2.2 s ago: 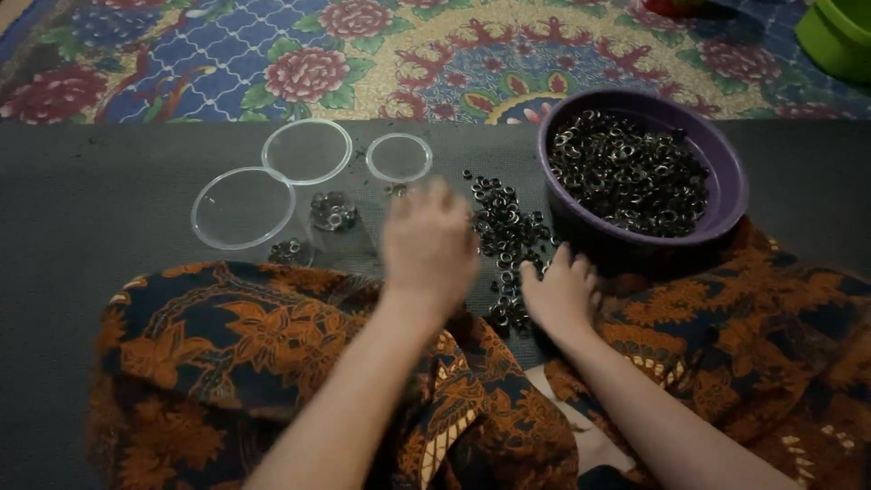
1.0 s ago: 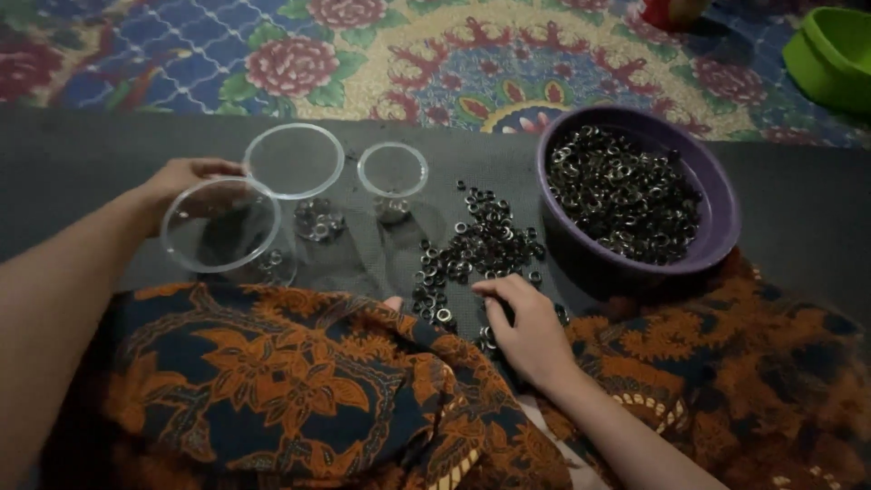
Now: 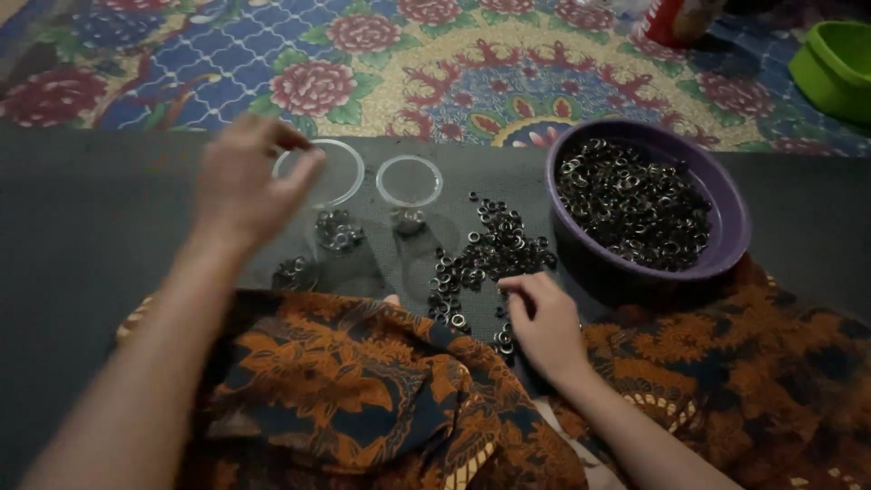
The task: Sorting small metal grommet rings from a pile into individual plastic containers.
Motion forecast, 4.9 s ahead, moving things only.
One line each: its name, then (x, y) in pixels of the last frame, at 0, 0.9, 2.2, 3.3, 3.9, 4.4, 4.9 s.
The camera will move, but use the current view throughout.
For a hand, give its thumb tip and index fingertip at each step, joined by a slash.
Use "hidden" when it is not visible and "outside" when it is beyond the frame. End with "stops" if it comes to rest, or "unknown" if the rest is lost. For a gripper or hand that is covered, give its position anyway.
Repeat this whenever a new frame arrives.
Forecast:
small dark metal grommet: hidden hidden hidden hidden (518, 271) (502, 258) (251, 182)
left hand: (317, 156)/(301, 151) (486, 307)/(485, 295) (296, 183)/(284, 184) (470, 302)/(481, 290) (515, 275)/(507, 267) (504, 265)/(496, 247) (246, 196)/(243, 164)
right hand: (516, 300)/(499, 289) (515, 297)/(519, 283) (516, 307)/(527, 293) (533, 285)/(540, 288) (519, 282)/(519, 277) (526, 271)/(527, 269) (523, 295)/(516, 285)

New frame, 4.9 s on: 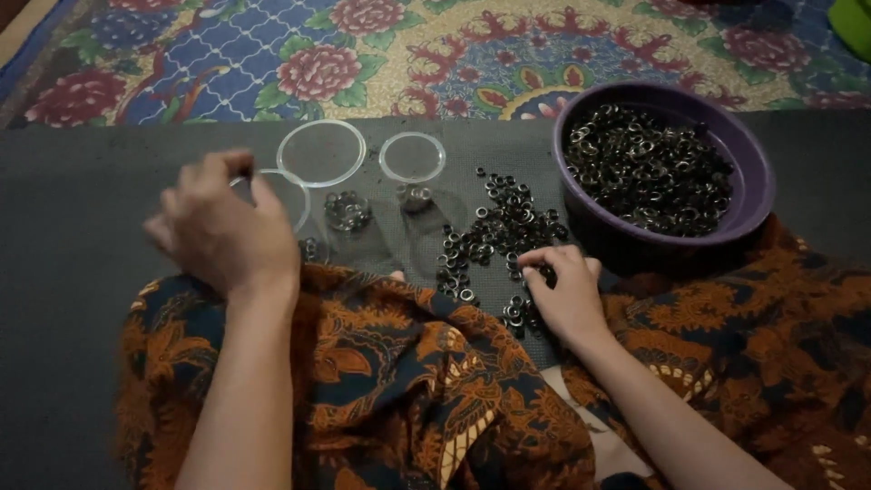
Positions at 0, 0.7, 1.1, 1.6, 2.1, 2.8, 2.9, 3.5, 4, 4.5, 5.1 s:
small dark metal grommet: hidden hidden (534, 254) (521, 256) (325, 147) hidden hidden hidden hidden hidden hidden
left hand: (248, 186)/(243, 155) (471, 350)/(447, 348) (509, 308)/(489, 303) (519, 273)/(514, 258) (336, 138)/(299, 120) (484, 343)/(487, 340) (483, 330)/(484, 324) (464, 293)/(481, 276) (471, 294)/(479, 282) (486, 286)/(485, 277) (477, 265)/(467, 267)
right hand: (529, 276)/(523, 266) (529, 274)/(526, 269) (538, 245)/(526, 262) (528, 252)/(521, 274) (505, 333)/(506, 286) (562, 266)/(567, 243) (558, 272)/(585, 248) (537, 287)/(555, 253) (521, 294)/(522, 278) (521, 272)/(523, 269) (513, 286)/(518, 272)

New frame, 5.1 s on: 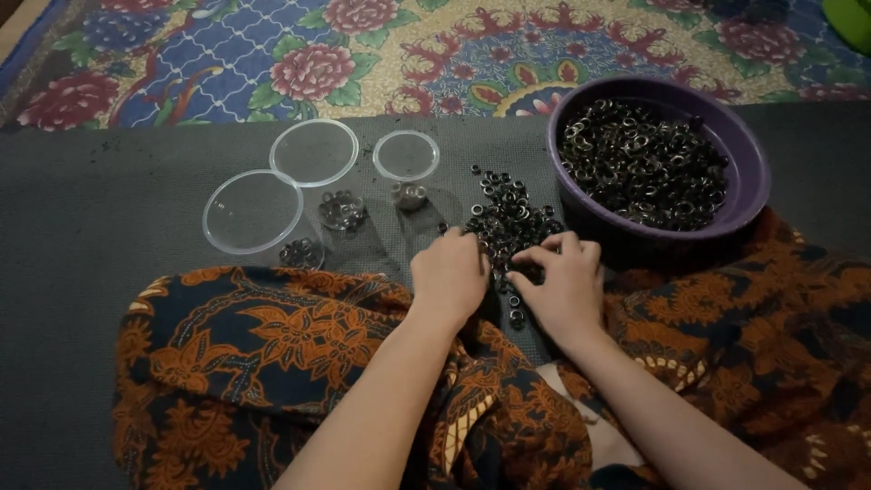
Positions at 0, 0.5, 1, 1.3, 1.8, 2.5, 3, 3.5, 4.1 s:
small dark metal grommet: hidden hidden (512, 250) (513, 253) (487, 242) (492, 246) (511, 245) (473, 210) (431, 166)
left hand: (477, 258)/(467, 260) (482, 258)/(479, 261) (498, 253)/(500, 255) (498, 258)/(500, 259) (481, 251)/(483, 245) (482, 254)/(487, 251) (498, 252)/(500, 249) (468, 222)/(469, 220) (434, 170)/(431, 171)
right hand: (513, 279)/(518, 266) (528, 258)/(533, 262) (523, 250)/(525, 258) (522, 250)/(522, 259) (544, 263)/(538, 251) (528, 265)/(529, 265) (520, 246)/(522, 242) (535, 259)/(537, 246) (538, 242)/(541, 250)

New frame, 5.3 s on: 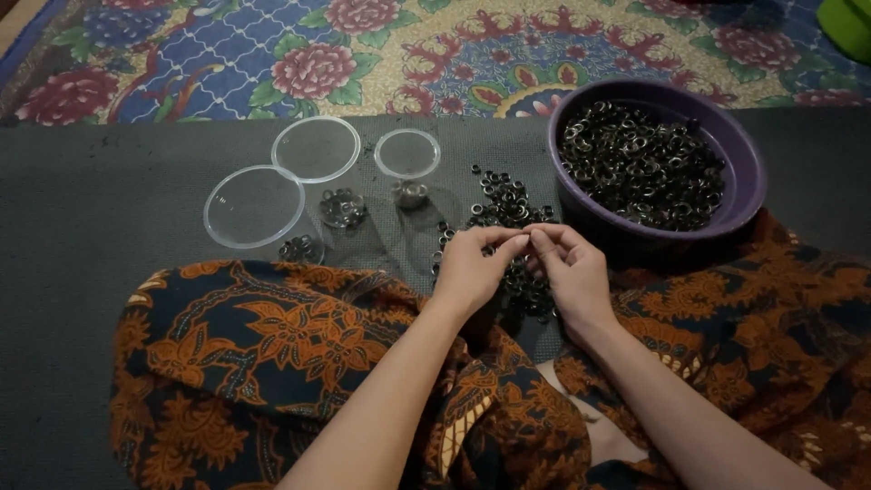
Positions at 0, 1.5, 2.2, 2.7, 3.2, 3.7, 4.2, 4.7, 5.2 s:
small dark metal grommet: (528, 234) (507, 219) (317, 201) hidden hidden hidden hidden hidden hidden
small dark metal grommet: hidden (552, 222) (535, 227) (513, 248) hidden hidden hidden hidden hidden
left hand: (523, 243)/(523, 236) (506, 217)/(509, 235) (302, 149)/(287, 142) (507, 263)/(503, 243) (340, 130)/(327, 141) (451, 224)/(456, 214) (442, 293)/(457, 261) (451, 281)/(474, 268) (488, 266)/(481, 264)
right hand: (536, 232)/(527, 230) (559, 220)/(538, 232) (536, 229)/(525, 237) (513, 247)/(497, 264) (537, 233)/(518, 238) (492, 282)/(491, 256) (488, 296)/(493, 272) (511, 259)/(516, 257) (541, 234)/(526, 240)

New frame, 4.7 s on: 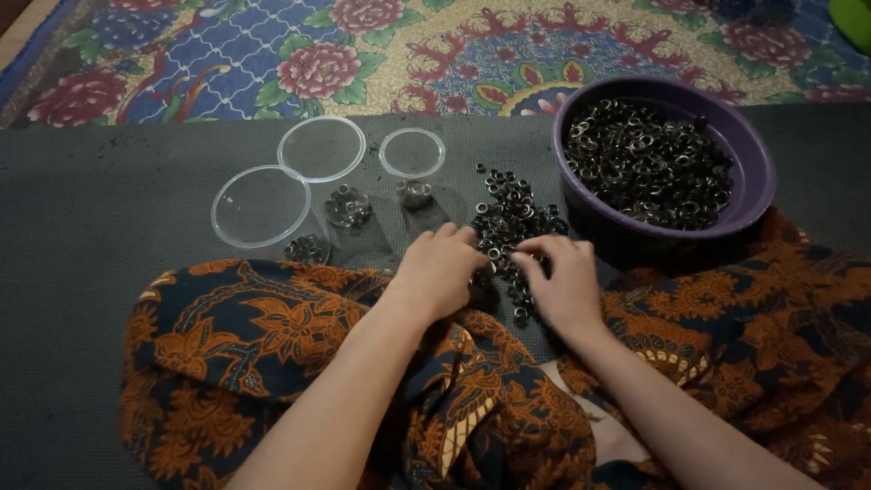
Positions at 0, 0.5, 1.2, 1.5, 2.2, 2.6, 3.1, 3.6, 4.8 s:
small dark metal grommet: hidden (533, 239) (517, 243) (512, 247) hidden hidden hidden hidden hidden
left hand: (456, 281)/(478, 268) (492, 265)/(485, 263) (504, 244)/(501, 235) (505, 251)/(498, 230) (313, 174)/(308, 158) (326, 177)/(331, 160) (495, 277)/(506, 260) (360, 128)/(357, 137) (478, 267)/(478, 251)
right hand: (515, 258)/(520, 256) (545, 233)/(529, 239) (527, 238)/(516, 246) (526, 241)/(518, 239) (520, 252)/(523, 244) (508, 256)/(511, 243) (509, 260)/(516, 248) (532, 248)/(522, 252) (513, 247)/(510, 255)

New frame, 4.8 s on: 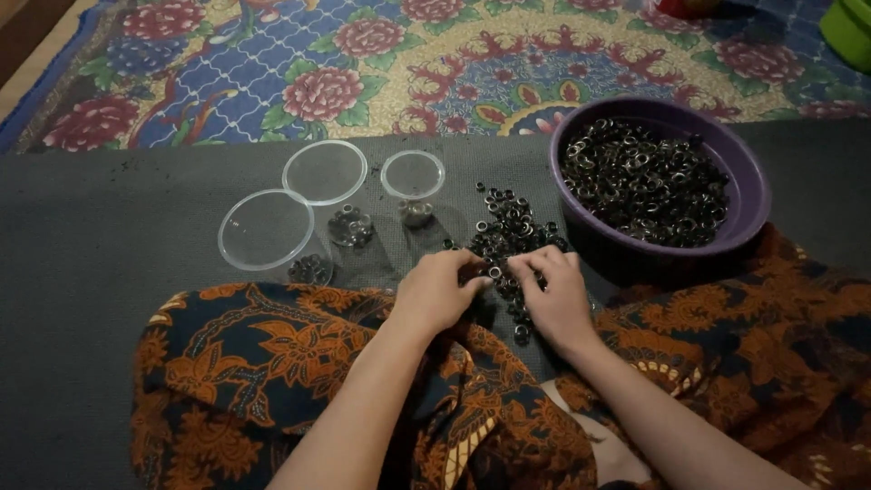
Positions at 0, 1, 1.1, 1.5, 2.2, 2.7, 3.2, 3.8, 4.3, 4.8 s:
small dark metal grommet: hidden (483, 255) (482, 254) (456, 230) (336, 150) hidden hidden hidden hidden hidden
left hand: (477, 284)/(478, 268) (480, 262)/(482, 252) (481, 265)/(480, 253) (456, 237)/(453, 226) (334, 157)/(332, 151) (438, 231)/(443, 222) (460, 288)/(463, 274) (476, 281)/(474, 279) (488, 278)/(490, 282) (487, 273)/(487, 280)
right hand: (512, 263)/(510, 271) (499, 229)/(502, 232) (473, 182)/(478, 186) (499, 221)/(492, 211) (529, 286)/(516, 277) (519, 306)/(516, 287) (530, 305)/(530, 297) (546, 277)/(542, 275) (553, 270)/(549, 262) (523, 307)/(521, 285)

